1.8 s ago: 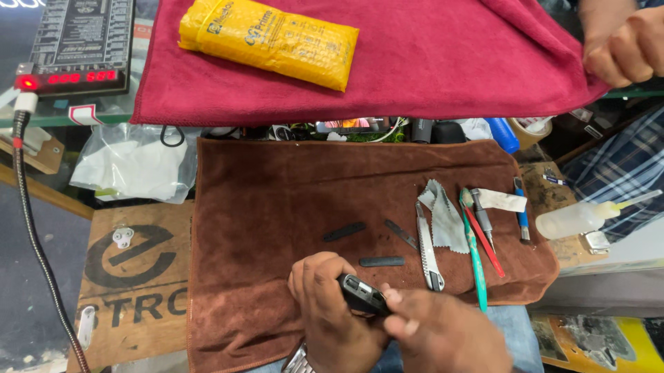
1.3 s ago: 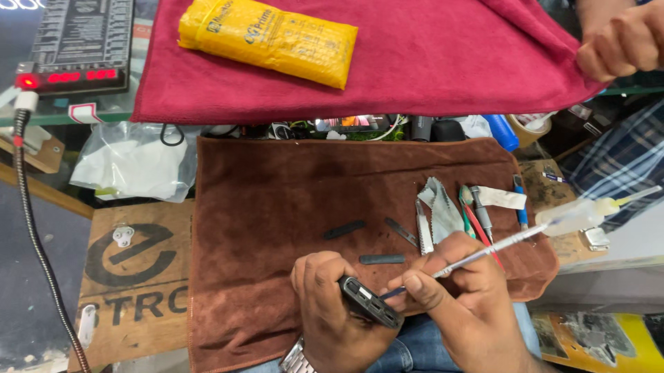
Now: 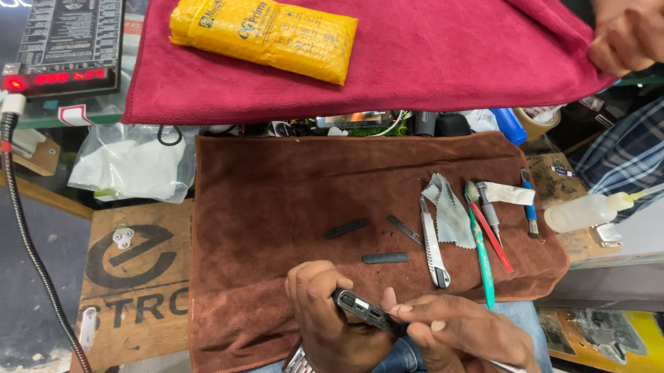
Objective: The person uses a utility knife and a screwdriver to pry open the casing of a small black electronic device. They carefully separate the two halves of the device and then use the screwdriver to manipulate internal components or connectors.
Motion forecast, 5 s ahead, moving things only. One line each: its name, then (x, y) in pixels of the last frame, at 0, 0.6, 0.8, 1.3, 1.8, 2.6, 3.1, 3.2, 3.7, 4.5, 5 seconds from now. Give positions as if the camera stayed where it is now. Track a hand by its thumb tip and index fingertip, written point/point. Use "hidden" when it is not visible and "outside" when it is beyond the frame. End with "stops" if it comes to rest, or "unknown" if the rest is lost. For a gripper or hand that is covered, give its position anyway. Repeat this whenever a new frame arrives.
black power bank: (368, 313) (369, 314) (362, 307) (362, 299) (367, 301) (364, 317) (361, 313) (362, 314) (387, 322) (406, 325) (350, 287)
double-ended metal pry tool: (488, 357) (485, 359) (418, 337) (410, 338) outside (488, 272) (504, 266) (456, 288) (396, 280) (386, 334) (442, 214)
left hand: (394, 280)/(347, 279) (386, 289)/(346, 276) (386, 284)/(342, 273) (384, 285)/(346, 271) (392, 285)/(352, 270) (400, 297)/(352, 281) (383, 299)/(339, 271) (385, 299)/(338, 272) (409, 303)/(374, 284) (424, 312)/(398, 289) (372, 285)/(333, 248)
right hand: (419, 332)/(436, 325) (422, 329)/(440, 324) (401, 337)/(419, 331) (400, 339)/(405, 328) (397, 327)/(399, 316) (413, 293)/(421, 292) (437, 301)/(437, 290) (424, 311)/(418, 300) (404, 327)/(402, 323) (427, 342)/(439, 329) (447, 222)/(449, 208)

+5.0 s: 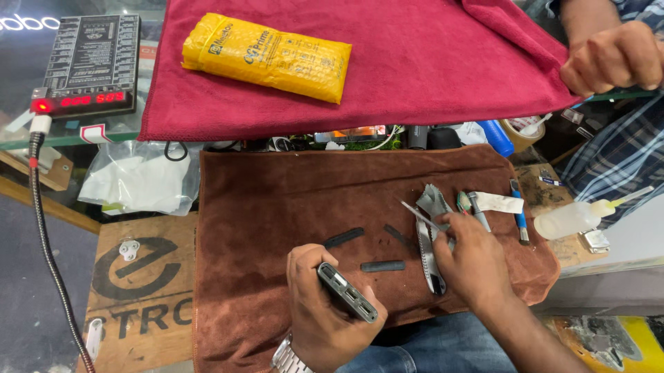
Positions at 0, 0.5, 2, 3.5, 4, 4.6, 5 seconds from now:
black power bank: (347, 293) (344, 296) (366, 302) (357, 311) (365, 312) (364, 321) (367, 327)
double-ended metal pry tool: (431, 223) (436, 222) (436, 222) (458, 208) (508, 324) (491, 302) (494, 300)
left hand: (367, 292)/(330, 256) (367, 296)/(328, 258) (319, 262)/(347, 266) (394, 319)/(360, 270) (400, 307)/(355, 269) (400, 317)/(359, 278) (408, 314)/(363, 283)
right hand: (439, 232)/(440, 219) (648, 102)/(642, 106) (461, 291)/(453, 263) (452, 234)/(450, 232) (445, 328)/(463, 310) (442, 321)/(453, 302) (441, 328)/(452, 310)

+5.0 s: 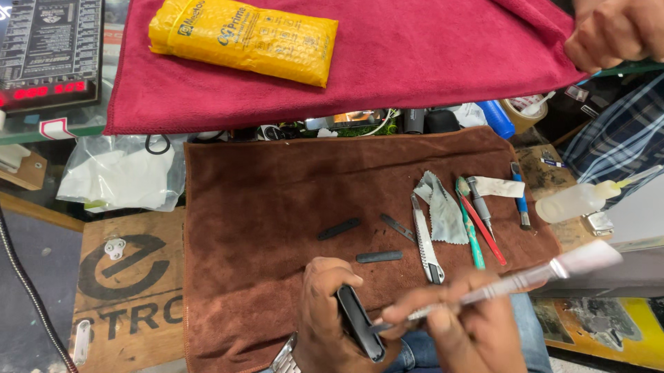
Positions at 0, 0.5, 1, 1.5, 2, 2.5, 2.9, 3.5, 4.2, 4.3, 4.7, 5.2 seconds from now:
black power bank: (360, 322) (355, 319) (361, 323) (362, 320) (365, 329) (306, 296) (322, 300) (319, 300) (382, 262) (393, 260) (372, 291) (335, 299)
double-ended metal pry tool: (493, 290) (511, 357) (518, 362) (496, 359) (510, 315) (497, 317) (386, 325) (355, 327) (466, 227) (458, 220) (428, 225) (445, 215)
left hand: (404, 306)/(355, 276) (395, 302)/(347, 275) (398, 304)/(351, 275) (396, 300)/(354, 279) (399, 305)/(358, 285) (337, 282)/(291, 253) (272, 244)/(300, 242) (288, 256)/(299, 237) (350, 258)/(336, 228) (385, 274)/(345, 227) (399, 300)/(360, 268) (385, 299)/(322, 277)
right hand: (438, 320)/(449, 301) (457, 352)/(459, 338) (465, 367)/(454, 351) (456, 357)/(458, 345) (451, 335)/(465, 314) (475, 336)/(467, 316) (377, 350)/(371, 313) (360, 344)/(352, 316) (430, 264)/(425, 231) (433, 266)/(431, 229) (426, 259)/(418, 232) (485, 206)/(489, 194)

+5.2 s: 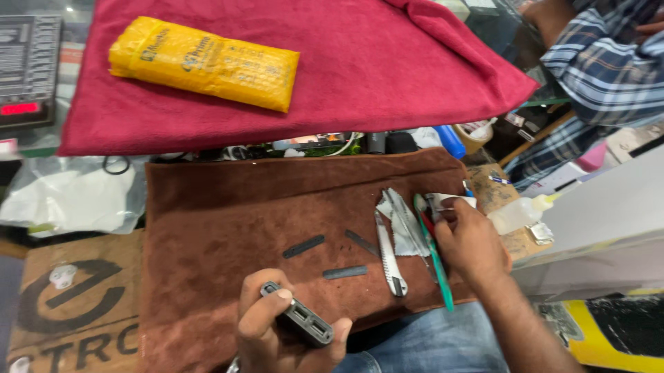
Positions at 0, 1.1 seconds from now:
gray precision screwdriver: (444, 216) (405, 239)
left hand: (347, 313)/(284, 293) (345, 308)/(291, 262)
right hand: (443, 220)/(447, 208) (394, 238)/(389, 216)

